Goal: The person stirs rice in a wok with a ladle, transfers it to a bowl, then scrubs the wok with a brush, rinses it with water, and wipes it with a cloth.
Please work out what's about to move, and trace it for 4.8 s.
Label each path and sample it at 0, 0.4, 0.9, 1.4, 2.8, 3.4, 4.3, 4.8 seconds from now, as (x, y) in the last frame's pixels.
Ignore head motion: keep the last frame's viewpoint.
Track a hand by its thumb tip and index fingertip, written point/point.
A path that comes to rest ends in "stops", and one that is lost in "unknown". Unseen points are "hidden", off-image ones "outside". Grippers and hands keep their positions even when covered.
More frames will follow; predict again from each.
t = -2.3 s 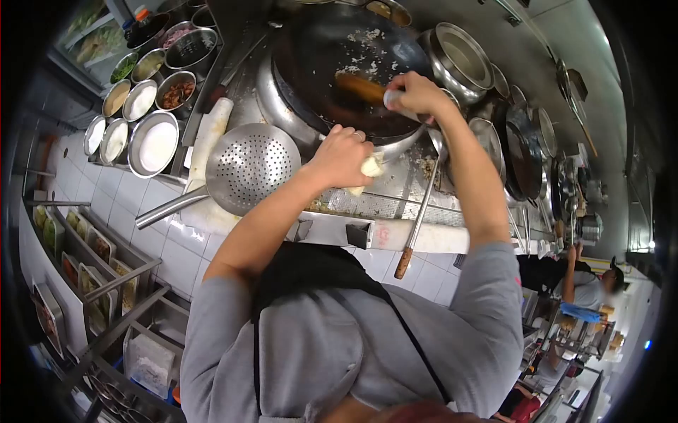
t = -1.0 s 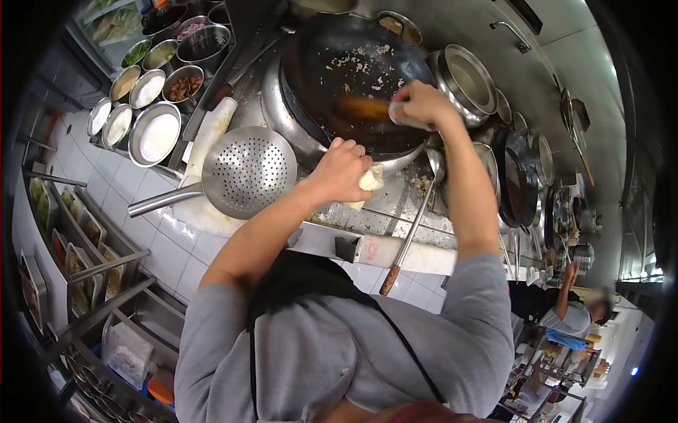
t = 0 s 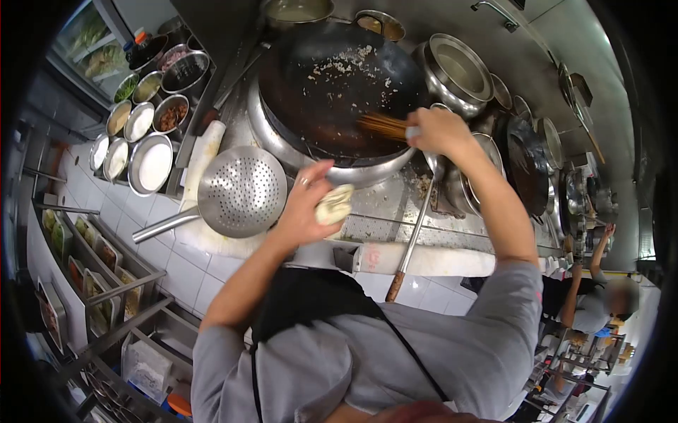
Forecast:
bamboo wok brush: (396, 129) (384, 95) (374, 97) (369, 109) (297, 139) (348, 178) (369, 144) (336, 182)
folded pale yellow cloth: (334, 204) (320, 167) (323, 164) (316, 165) (259, 202) (253, 196) (256, 198) (258, 202)
left hand: (340, 206)/(337, 185) (319, 145)/(330, 159) (330, 148)/(329, 152) (321, 153)/(321, 155) (268, 200)/(257, 179) (262, 192)/(251, 174) (265, 196)/(254, 172) (269, 197)/(253, 171)
right hand: (416, 140)/(413, 125) (402, 105)/(402, 96) (395, 109)/(392, 97) (386, 124)/(391, 113) (288, 220)/(314, 178) (335, 246)/(360, 213) (353, 214)/(381, 181) (344, 244)/(358, 213)

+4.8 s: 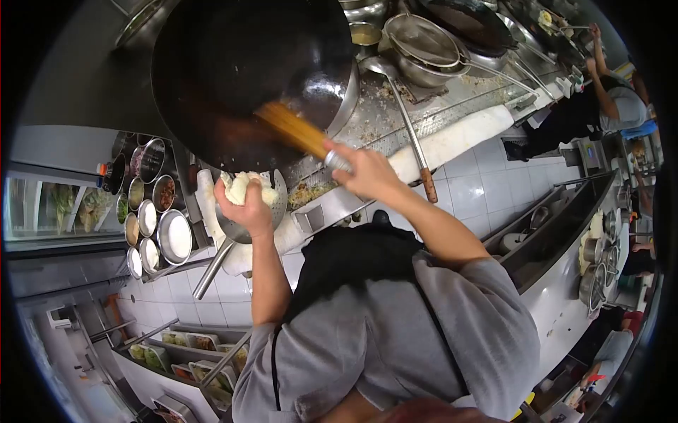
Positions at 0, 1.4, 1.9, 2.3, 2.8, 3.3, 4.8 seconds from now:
large black wok: (252, 79) (263, 71) (261, 69) (271, 71) (271, 79) stops
bamboo wok brush: (305, 137) (388, 134) (390, 135) (385, 138) stops
folded pale yellow cloth: (248, 189) (277, 121) (276, 126) (322, 148) (314, 137) (294, 124) (296, 148)
long steel ladle with wooden grip: (406, 118) (406, 118) (406, 118) (406, 124) (407, 118) (379, 17) (348, 64)
left hand: (252, 180)/(229, 172) (266, 108)/(277, 103) (266, 109)/(278, 109) (324, 133)/(319, 129) (325, 139)/(308, 123) (307, 121)/(289, 116) (308, 152)/(294, 134)
right hand: (339, 173)/(331, 141) (396, 176)/(402, 156) (398, 183)/(400, 161) (419, 180)/(425, 164) (421, 174)/(426, 164) (391, 48)/(390, 40) (361, 71)/(346, 66)

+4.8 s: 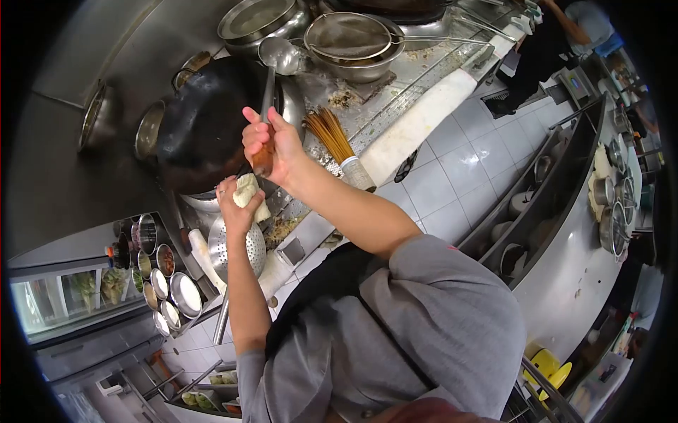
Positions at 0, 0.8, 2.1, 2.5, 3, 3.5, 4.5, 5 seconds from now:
bamboo wok brush: (340, 149) (340, 149) (340, 149) (340, 149) (340, 149) (340, 149) (307, 227) (255, 290)
folded pale yellow cloth: (250, 195) (285, 194) (243, 200) (282, 280) (343, 249) (357, 248) (332, 302) (285, 358)
long steel ladle with wooden grip: (269, 97) (278, 31) (295, 124) (356, 127) (382, 120) (383, 122) (407, 149) (370, 169)
left hand: (261, 195)/(244, 183) (300, 190)/(281, 184) (252, 199)/(234, 187) (288, 286)/(292, 261) (352, 248)/(337, 233) (364, 242)/(356, 231) (335, 308)/(321, 278) (281, 361)/(279, 346)
right hand: (271, 107)/(252, 110) (286, 53)/(290, 52) (319, 140)/(293, 150) (395, 185)/(392, 161) (428, 160)/(426, 142) (423, 162)/(425, 148) (457, 173)/(466, 172) (441, 176)/(445, 167)

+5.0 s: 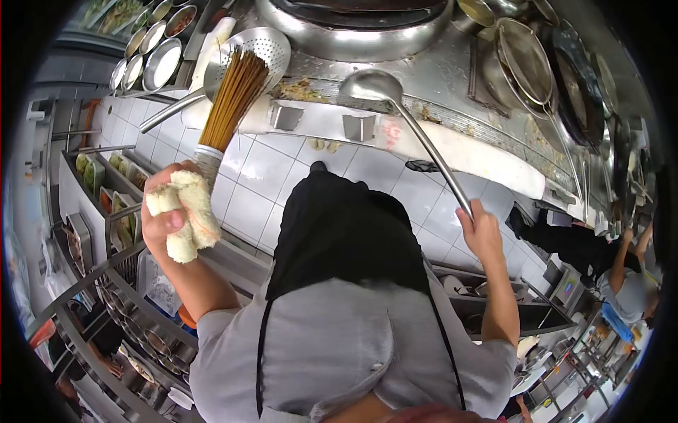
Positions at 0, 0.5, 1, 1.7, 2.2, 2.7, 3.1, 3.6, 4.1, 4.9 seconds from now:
bamboo wok brush: (227, 114) (211, 88) (225, 87) (277, 95) (294, 89) (264, 96) (244, 92) (251, 96) (261, 89) (214, 93)
folded pale yellow cloth: (184, 214) (157, 160) (171, 157) (220, 160) (230, 153) (205, 166) (189, 164) (197, 169) (197, 160) (157, 174)
long steel ladle with wooden grip: (424, 140) (395, 109) (417, 125) (486, 159) (498, 178) (439, 151) (429, 146) (416, 158) (426, 142) (380, 128)
left hand: (178, 215)/(191, 192) (147, 157)/(172, 144) (160, 153)/(185, 138) (212, 155)/(233, 141) (224, 150)/(244, 138) (196, 167)/(224, 148) (179, 162)/(203, 150) (189, 169)/(212, 151) (189, 164)/(221, 143) (147, 178)/(171, 159)
right hand: (460, 213)/(470, 212) (454, 147)/(474, 154) (465, 163)/(483, 175) (510, 217)/(517, 230) (511, 235)/(506, 257) (470, 200)/(477, 229) (466, 189)/(469, 222) (432, 210)/(426, 237) (442, 198)/(424, 229) (423, 169)/(422, 206)

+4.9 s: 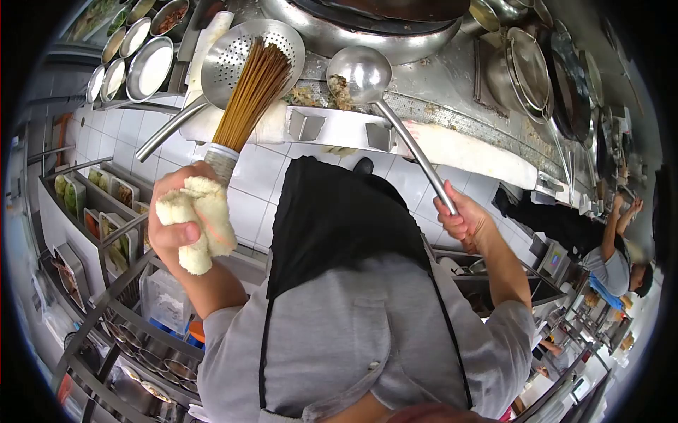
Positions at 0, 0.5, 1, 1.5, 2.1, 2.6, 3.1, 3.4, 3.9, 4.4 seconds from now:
bamboo wok brush: (245, 108) (257, 100) (253, 111) (301, 120) (450, 99) stops
folded pale yellow cloth: (198, 220) (203, 204) (202, 211) (232, 211) (454, 161) (463, 139) (438, 115) (377, 114) (224, 159) (182, 155)
long steel ladle with wooden grip: (408, 140) (412, 133) (412, 130) (442, 161) (587, 70) (561, 24) (566, 16) outside outside outside
left hand: (191, 230)/(207, 196) (199, 214)/(222, 181) (198, 217)/(218, 187) (223, 225)/(254, 189) (467, 171)/(458, 148) (471, 146)/(461, 127) (451, 123)/(440, 105) (395, 123)/(374, 91) (235, 152)/(214, 139) (190, 156)/(180, 141)
right hand: (449, 179)/(450, 214) (443, 179)/(447, 207) (455, 162)/(465, 191) (466, 220)/(454, 253) (580, 79)/(579, 89) (555, 35)/(555, 38) (561, 31)/(561, 32) outside outside outside

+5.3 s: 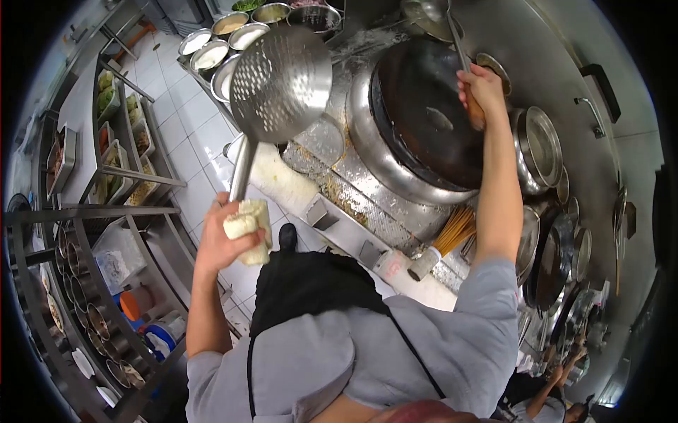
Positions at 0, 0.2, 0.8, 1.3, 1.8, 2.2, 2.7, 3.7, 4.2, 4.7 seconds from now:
folded pale yellow cloth: (249, 229) (235, 213) (262, 230) (446, 147) (417, 163) (274, 182) (249, 220) (213, 198) (214, 202) (241, 207)
long steel ladle with wooden grip: (460, 51) (494, 85) (543, 168) (549, 184) (489, 200) (550, 180) (554, 180) (328, 183) (331, 237) (366, 253)
large perforated steel skimmer: (280, 86) (264, 60) (307, 76) (463, 94) (455, 107) (348, 41) (304, 110) (265, 66) (274, 65) (306, 100)
left hand: (258, 237)/(249, 215) (246, 221)/(235, 202) (261, 231)/(262, 194) (458, 143)/(454, 140) (423, 171)/(419, 153) (275, 189)/(280, 159) (250, 219)/(253, 195) (218, 203)/(215, 189) (214, 206)/(219, 185) (241, 208)/(249, 190)
right hand: (460, 72)/(461, 66) (491, 125)/(501, 110) (547, 172)/(543, 173) (561, 211)/(552, 193) (472, 244)/(487, 224) (535, 192)/(539, 190) (567, 189)/(567, 191) (356, 224)/(326, 200) (334, 301)/(312, 275) (346, 324)/(356, 319)

